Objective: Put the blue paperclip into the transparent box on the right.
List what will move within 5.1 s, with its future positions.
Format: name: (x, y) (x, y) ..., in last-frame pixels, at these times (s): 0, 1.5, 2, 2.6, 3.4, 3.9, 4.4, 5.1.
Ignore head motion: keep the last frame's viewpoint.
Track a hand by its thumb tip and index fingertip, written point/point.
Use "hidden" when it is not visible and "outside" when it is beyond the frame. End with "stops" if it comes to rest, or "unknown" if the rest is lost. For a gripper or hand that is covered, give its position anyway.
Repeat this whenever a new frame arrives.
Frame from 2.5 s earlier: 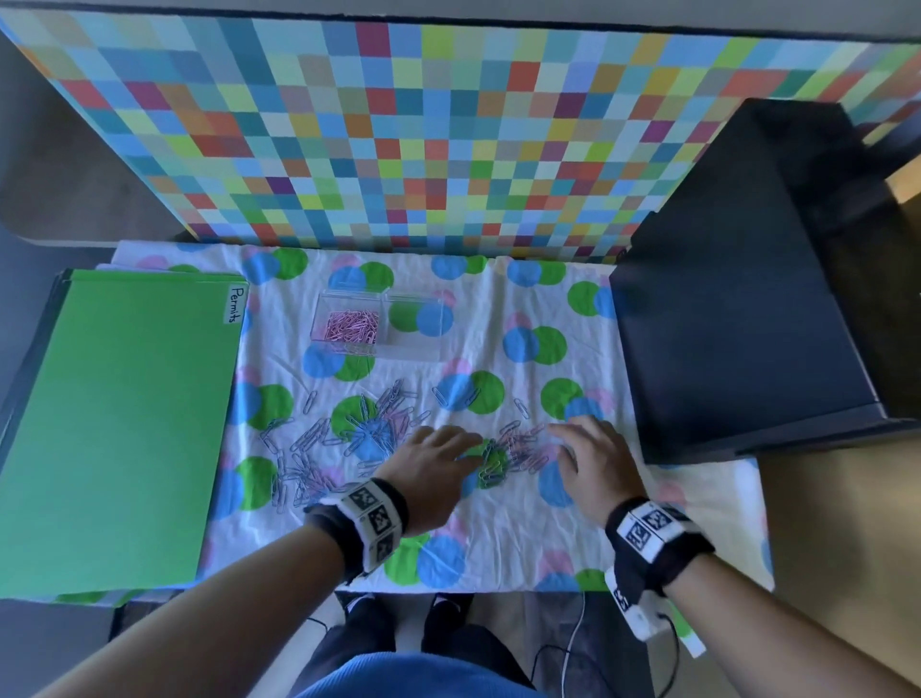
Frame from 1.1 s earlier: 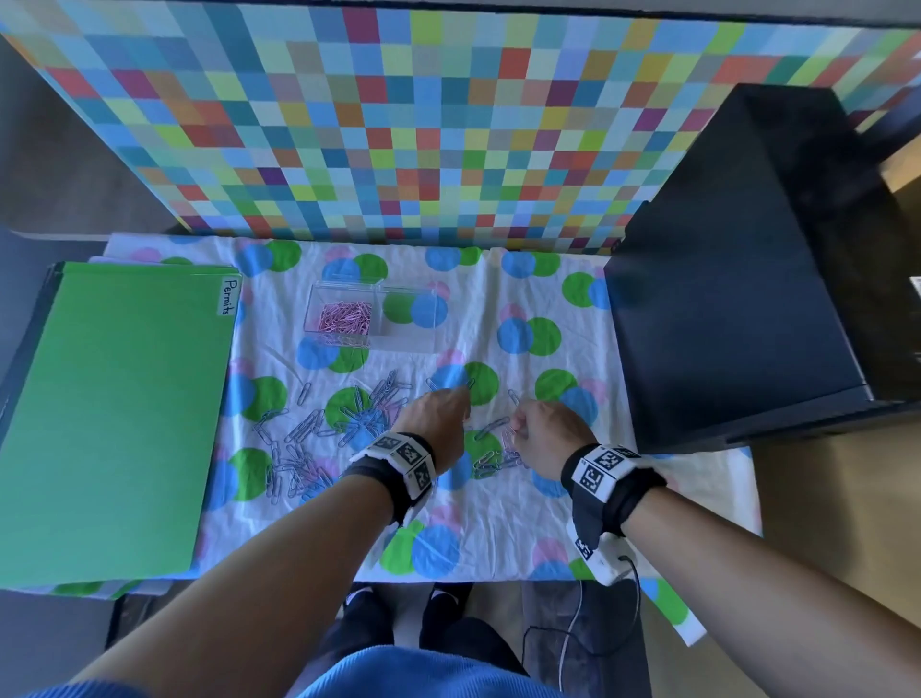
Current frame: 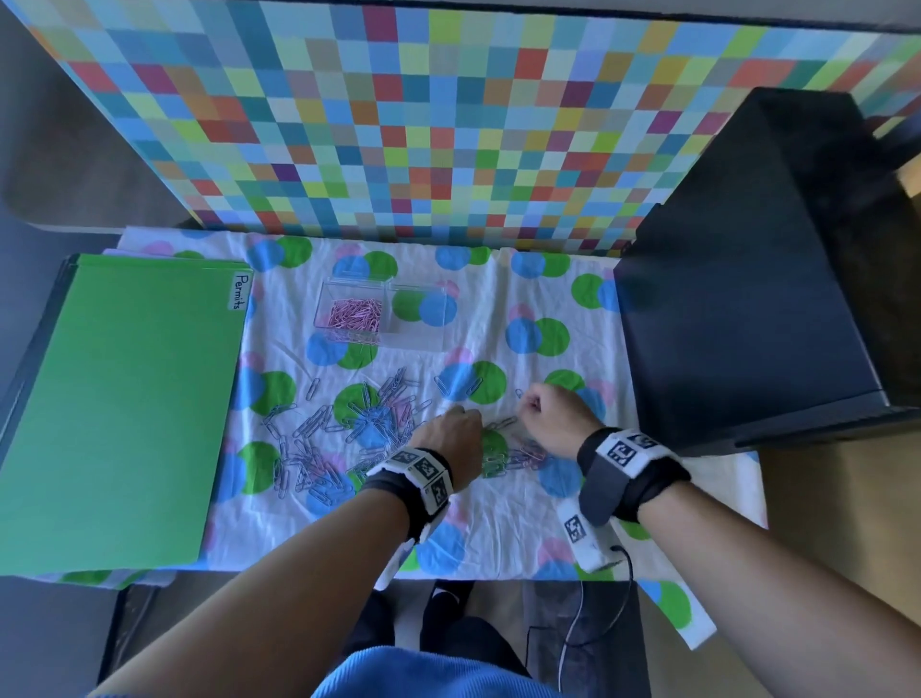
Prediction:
pile of blue paperclips: (343, 435) (343, 435) (343, 435) (343, 435) (343, 435) (343, 435) (375, 438) (365, 437)
small bunch of pink paperclips: (527, 456) (472, 377) (434, 413) (434, 422) (369, 331) (361, 309) hidden hidden
left hand: (477, 432)/(476, 430) (471, 376)/(496, 376) (438, 388)/(428, 396) (440, 400)/(440, 408) (369, 314)/(371, 313) (365, 282)/(365, 291) (305, 342)/(315, 321) (356, 409)/(331, 358)
right hand: (527, 404)/(530, 416) (472, 381)/(462, 366) (541, 457)/(545, 454) (546, 443)/(545, 447) (559, 402)/(553, 392) (555, 451)/(558, 420) (488, 457)/(499, 399) (456, 449)/(453, 399)

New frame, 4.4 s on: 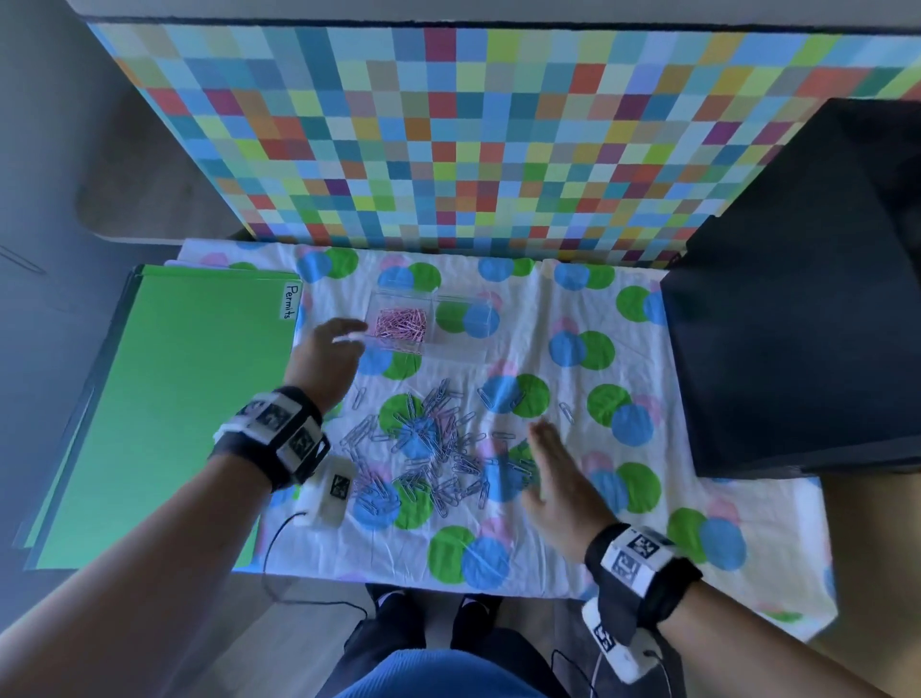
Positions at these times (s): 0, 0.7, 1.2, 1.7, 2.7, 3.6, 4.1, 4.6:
pile of blue paperclips: (432, 453) (429, 453) (441, 459) (412, 492) (412, 492) (412, 492) (412, 492) (408, 477)
handful of blue paperclips: hidden hidden hidden (459, 432) (421, 457) (423, 342) hidden hidden
left hand: (356, 354)/(365, 333) (403, 420)/(379, 369) (450, 463)/(450, 415) (453, 405)/(477, 418) (422, 434)/(431, 440) (421, 327)/(436, 327) (456, 315)/(459, 298) (425, 393)/(461, 335)
right hand: (534, 472)/(545, 414) (502, 464)/(499, 412) (517, 476)/(491, 466) (468, 429)/(447, 418) (567, 509)/(543, 510) (526, 399)/(515, 383) (556, 456)/(547, 412) (485, 453)/(466, 404)

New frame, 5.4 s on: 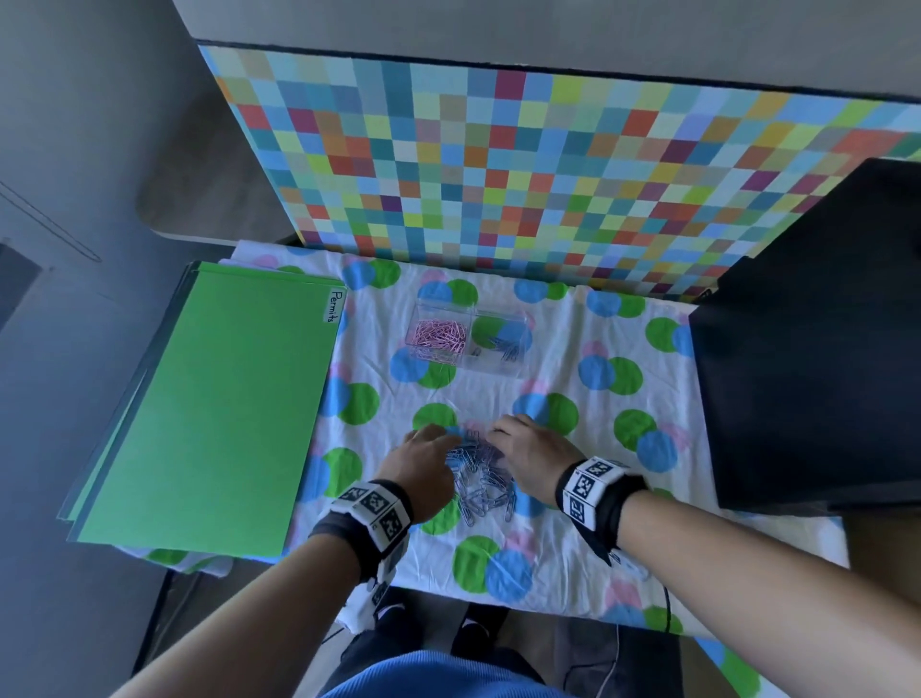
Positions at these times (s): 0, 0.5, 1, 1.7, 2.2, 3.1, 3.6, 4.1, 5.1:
pile of blue paperclips: (479, 476) (486, 471) (483, 482) (483, 482) (483, 482) (483, 482) (473, 472) (474, 468) (455, 468)
handful of blue paperclips: hidden hidden (485, 423) (429, 462) (463, 456) (499, 348) stops
handful of blue paperclips: hidden hidden hidden hidden hidden hidden hidden (496, 479) (465, 425)
left hand: (442, 465)/(462, 431) (458, 455)/(471, 424) (455, 397)/(482, 411) (426, 434)/(445, 444) (461, 428)/(482, 435) (494, 330)/(500, 330) (430, 452)/(447, 412) (444, 455)/(456, 414) (462, 407)/(484, 413)
right hand: (510, 452)/(490, 441) (516, 427)/(512, 437) (481, 431)/(464, 425) (506, 464)/(502, 459) (490, 436)/(476, 426) (559, 508)/(555, 480) (523, 479)/(507, 440) (497, 482)/(492, 465) (562, 452)/(546, 434)

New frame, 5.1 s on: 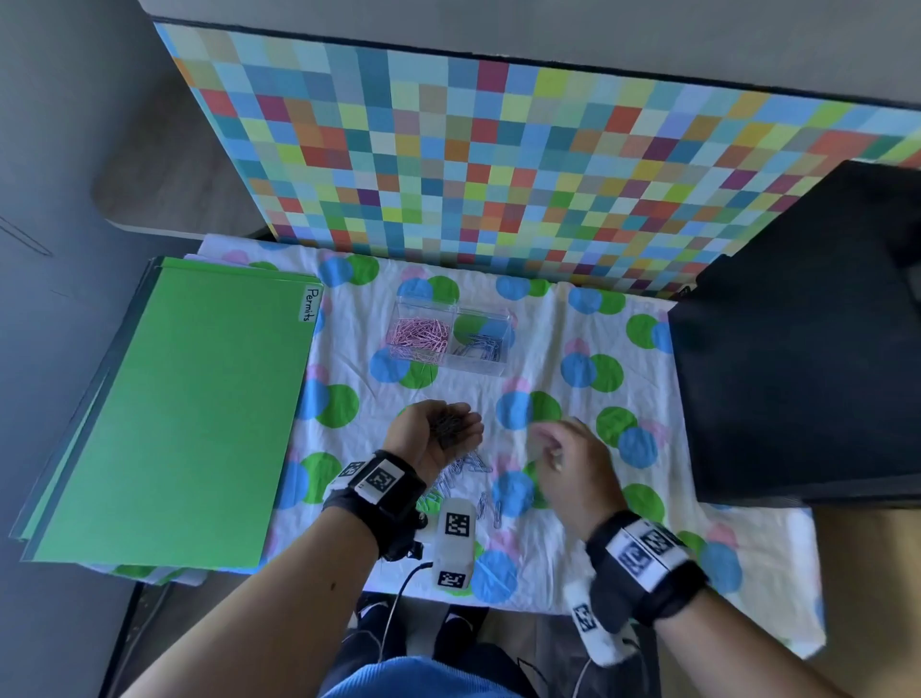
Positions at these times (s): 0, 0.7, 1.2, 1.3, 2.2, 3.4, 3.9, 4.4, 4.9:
pile of blue paperclips: (465, 479) (465, 479) (465, 479) (465, 479) (465, 479) (465, 479) (465, 479) (440, 465) (422, 468)
handful of blue paperclips: (448, 426) (409, 431) (400, 435) (402, 437) (413, 439) (480, 345) stops
left hand: (445, 408)/(468, 414) (408, 411)/(430, 415) (396, 415)/(419, 419) (398, 416)/(421, 420) (410, 420)/(433, 424) (474, 314)/(487, 323) (418, 444)/(435, 413) (439, 452)/(469, 432) (441, 419)/(456, 409)
right hand: (546, 453)/(530, 434) (559, 504)/(565, 512) (521, 502)/(529, 515) (506, 510)/(514, 519) (531, 508)/(517, 515) (542, 515)/(542, 521) (490, 507)/(487, 509) (465, 469)/(454, 433) (474, 442)/(463, 444)

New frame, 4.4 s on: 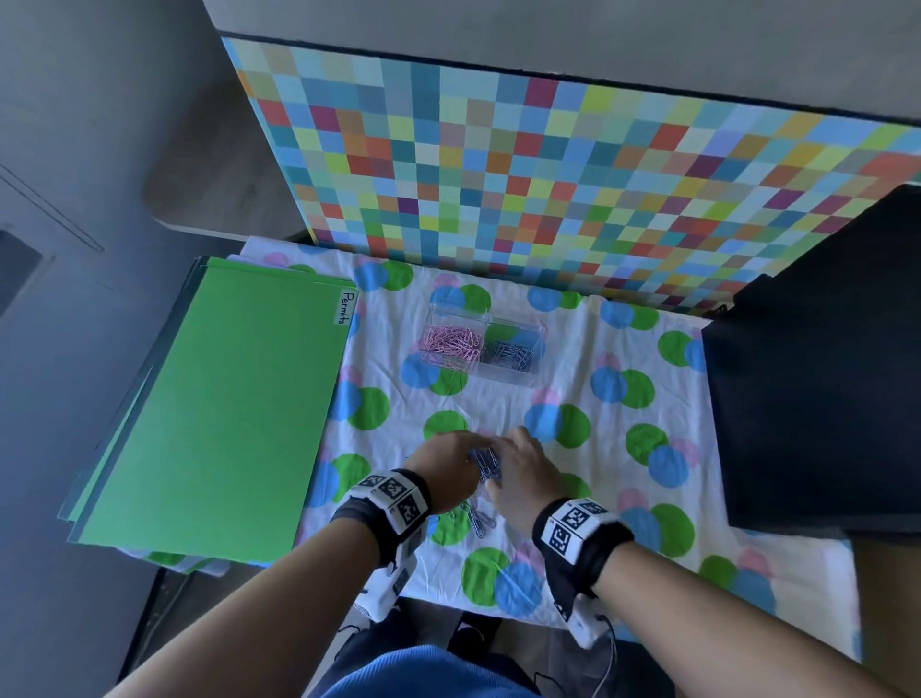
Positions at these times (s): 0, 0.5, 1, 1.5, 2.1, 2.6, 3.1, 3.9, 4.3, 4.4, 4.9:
pile of blue paperclips: (482, 475) (462, 476) (462, 476) (462, 476) (462, 476) (462, 476) (462, 476) (433, 487) (432, 484) (435, 487) (433, 504)
handful of blue paperclips: hidden (498, 455) (441, 426) (414, 437) (464, 430) (488, 389) (509, 355) hidden hidden hidden hidden
handful of blue paperclips: hidden hidden hidden hidden hidden hidden hidden hidden hidden (443, 474) (429, 424)
left hand: (468, 460)/(498, 441) (472, 427)/(486, 418) (439, 403)/(461, 406) (412, 412)/(426, 419) (467, 406)/(483, 407) (528, 331)/(527, 346) (435, 426)/(454, 406) (391, 513)/(395, 471) (420, 497)/(423, 461) (421, 489)/(423, 454) (411, 399)/(435, 414)
right hand: (492, 478)/(483, 442) (503, 452)/(491, 454) (490, 402)/(471, 390) (475, 461)/(476, 455) (476, 413)/(472, 396) (558, 438)/(556, 429) (497, 484)/(482, 485) (496, 477)/(481, 431) (457, 473)/(453, 463) (461, 468)/(457, 471) (422, 428)/(402, 403)

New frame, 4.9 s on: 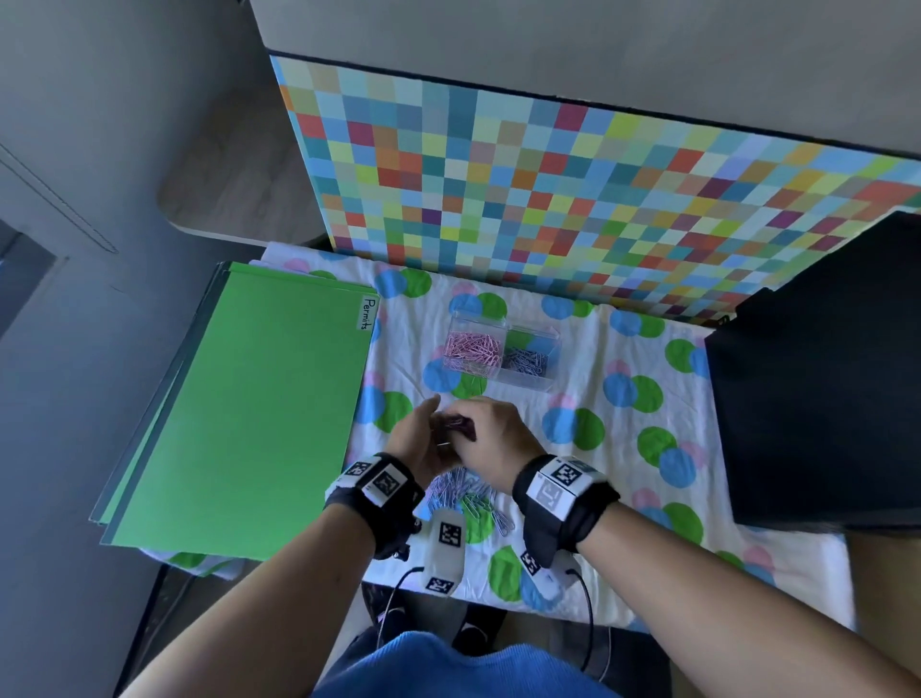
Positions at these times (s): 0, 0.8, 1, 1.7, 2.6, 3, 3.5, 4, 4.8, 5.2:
pile of blue paperclips: (463, 496) (463, 496) (463, 496) (463, 496) (463, 496) (441, 504) (468, 500) (480, 504) (481, 500) (482, 492)
handful of blue paperclips: (458, 427) (406, 451) (414, 447) (502, 360) (527, 359) stops
left hand: (440, 403)/(465, 418) (401, 430)/(422, 437) (408, 429)/(429, 435) (502, 347)/(516, 349) (519, 345)/(538, 340) (420, 423)/(438, 422) (433, 513)/(457, 484) (460, 509)/(479, 487) (461, 498)/(469, 490) (463, 489)/(476, 489)
right hand: (454, 431)/(434, 407) (466, 458)/(456, 443) (475, 444)/(464, 429) (545, 407)/(543, 386) (491, 468)/(481, 421) (456, 492)/(426, 455) (494, 490)/(472, 463) (501, 496)/(477, 471) (484, 526)/(483, 488) (475, 497)/(476, 491)

